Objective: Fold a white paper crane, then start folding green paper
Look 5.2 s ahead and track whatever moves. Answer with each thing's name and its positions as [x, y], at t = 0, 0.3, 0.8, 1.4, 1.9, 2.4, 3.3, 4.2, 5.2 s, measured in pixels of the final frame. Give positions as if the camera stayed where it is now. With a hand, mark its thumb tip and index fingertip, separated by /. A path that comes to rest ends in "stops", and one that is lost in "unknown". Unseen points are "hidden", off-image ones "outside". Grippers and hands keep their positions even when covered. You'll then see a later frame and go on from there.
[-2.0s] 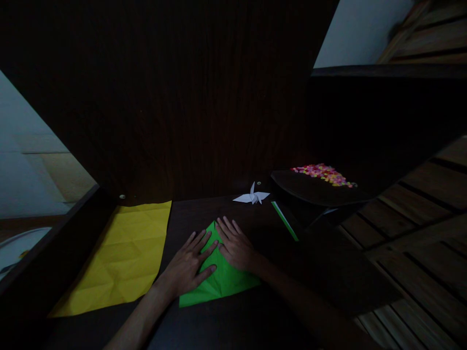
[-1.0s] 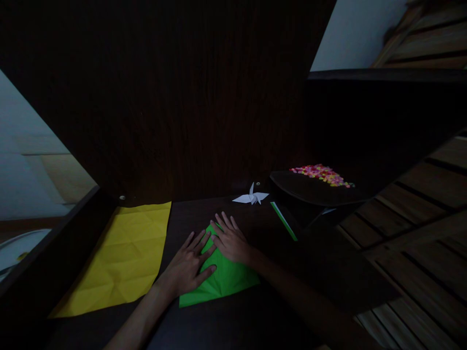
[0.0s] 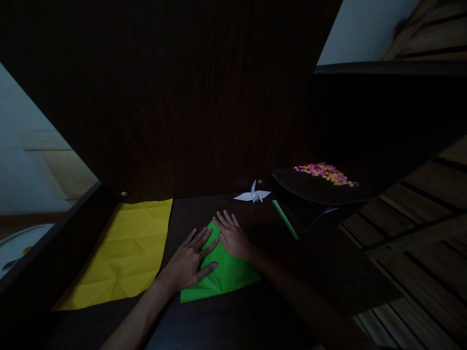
left hand: [215, 268]/[221, 241] [215, 267]/[221, 240] [215, 267]/[220, 239] [216, 266]/[219, 239] [215, 266]/[219, 239] [215, 267]/[218, 240] [214, 268]/[218, 241] [210, 273]/[213, 247] [206, 282]/[203, 257]

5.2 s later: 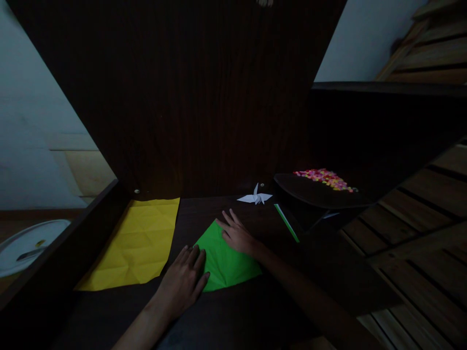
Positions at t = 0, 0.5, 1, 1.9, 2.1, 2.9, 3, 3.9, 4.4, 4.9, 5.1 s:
green origami paper: [222, 262] [227, 262] [232, 257] [232, 256] [233, 255] [232, 263] [231, 265] [220, 257] [220, 254] [223, 247] [226, 235]
left hand: [210, 275]/[207, 253] [220, 264]/[217, 249] [215, 251]/[219, 250] [216, 264]/[220, 242] [216, 264]/[220, 242] [216, 256]/[210, 228] [214, 254]/[211, 231] [209, 251]/[218, 236] [212, 254]/[216, 236] [213, 259]/[214, 248] [212, 257]/[217, 251]
right hand: [222, 234]/[216, 220] [221, 239]/[220, 224] [220, 236]/[219, 227] [222, 238]/[216, 226] [222, 238]/[217, 226] [215, 246]/[213, 238] [213, 251]/[214, 244] [215, 267]/[211, 241] [215, 262]/[212, 238] [223, 255]/[217, 240] [224, 254]/[218, 246]

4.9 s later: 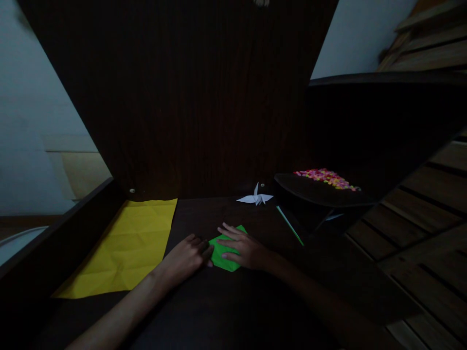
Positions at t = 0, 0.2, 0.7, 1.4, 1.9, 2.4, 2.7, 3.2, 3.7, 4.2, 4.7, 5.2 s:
green origami paper: [223, 250] [225, 236] [228, 219] [227, 230] [222, 229] [220, 227] [215, 226] [214, 229] [213, 229] [207, 226] [200, 227] [195, 231]
left hand: [212, 263]/[212, 251] [211, 260]/[216, 255] [205, 244]/[209, 243] [221, 251]/[221, 257] [215, 243]/[212, 255] [213, 242]/[210, 255] [210, 239]/[211, 253] [205, 238]/[211, 253] [219, 249]/[218, 265] [216, 246]/[216, 261] [220, 249]/[214, 267] [221, 250]/[215, 268]
right hand: [223, 258]/[216, 242] [224, 257]/[217, 249] [239, 239]/[241, 235] [228, 242]/[229, 242] [224, 252]/[224, 247] [220, 265]/[221, 255] [221, 261]/[221, 248] [223, 260]/[221, 248] [222, 260]/[220, 246] [222, 257]/[223, 246] [222, 252]/[224, 252] [222, 251]/[225, 259]

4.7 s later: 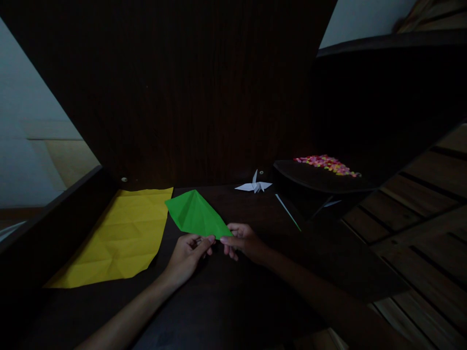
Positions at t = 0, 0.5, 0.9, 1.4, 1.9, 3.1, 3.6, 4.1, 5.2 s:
green origami paper: [196, 216] [191, 220] [184, 218] [181, 219] [184, 222] [190, 224] [193, 225] [196, 222] [208, 220]
left hand: [216, 237]/[211, 254] [218, 238]/[213, 256] [215, 234]/[209, 253] [214, 234]/[211, 248] [213, 230]/[214, 247] [207, 247]/[219, 240] [213, 248]/[217, 245] [211, 247]/[220, 242] [199, 235]/[207, 229]
right hand: [219, 240]/[221, 239] [219, 239]/[222, 247] [221, 232]/[225, 246] [221, 234]/[221, 236] [223, 239]/[219, 238] [228, 242]/[222, 242] [228, 245]/[223, 245] [225, 245]/[223, 242] [234, 234]/[236, 221]

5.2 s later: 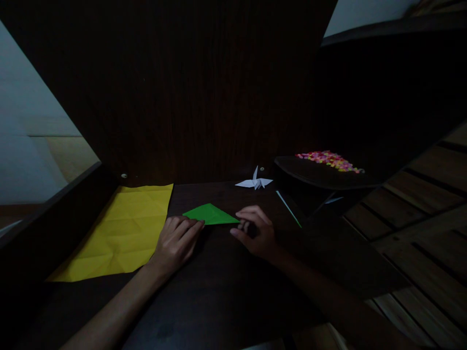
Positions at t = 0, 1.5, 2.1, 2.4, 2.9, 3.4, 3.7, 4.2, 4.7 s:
green origami paper: [207, 216] [226, 282] [229, 284] [230, 286] [227, 291] [224, 293] [223, 294] [225, 295] [227, 293]
left hand: [199, 231]/[207, 225] [208, 241]/[207, 249] [223, 242]/[217, 253] [222, 244]/[216, 255] [224, 245]/[220, 252] [222, 244]/[217, 252] stops
right hand: [234, 230]/[236, 217] [230, 231]/[227, 239] [221, 232]/[230, 236] [221, 233]/[230, 238] [221, 233]/[229, 238] [225, 226]/[234, 235] [223, 227]/[231, 237] [223, 226]/[227, 237] [226, 221]/[231, 233]

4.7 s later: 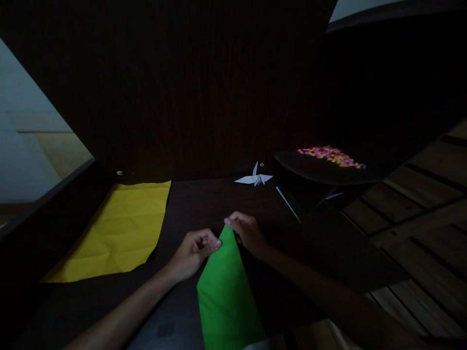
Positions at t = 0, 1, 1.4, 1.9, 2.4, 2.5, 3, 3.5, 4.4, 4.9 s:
green origami paper: [227, 292] [231, 282] [235, 272] [238, 263] [223, 232] [222, 229] [216, 221] [221, 227] stops
left hand: [224, 243]/[216, 252] [223, 240]/[222, 247] [223, 239]/[224, 246] [223, 246]/[226, 244] [207, 227]/[202, 221] [206, 227]/[204, 224] [203, 228]/[201, 220] [212, 241]/[213, 230] [211, 245]/[202, 213] [205, 237]/[207, 223]
right hand: [226, 219]/[230, 231] [225, 217]/[231, 226] [223, 226]/[228, 230] [226, 219]/[231, 225] [228, 222]/[228, 215] [229, 221]/[228, 211] [234, 219]/[233, 209] [237, 215]/[235, 211] [240, 209]/[238, 209] [240, 219]/[238, 206]

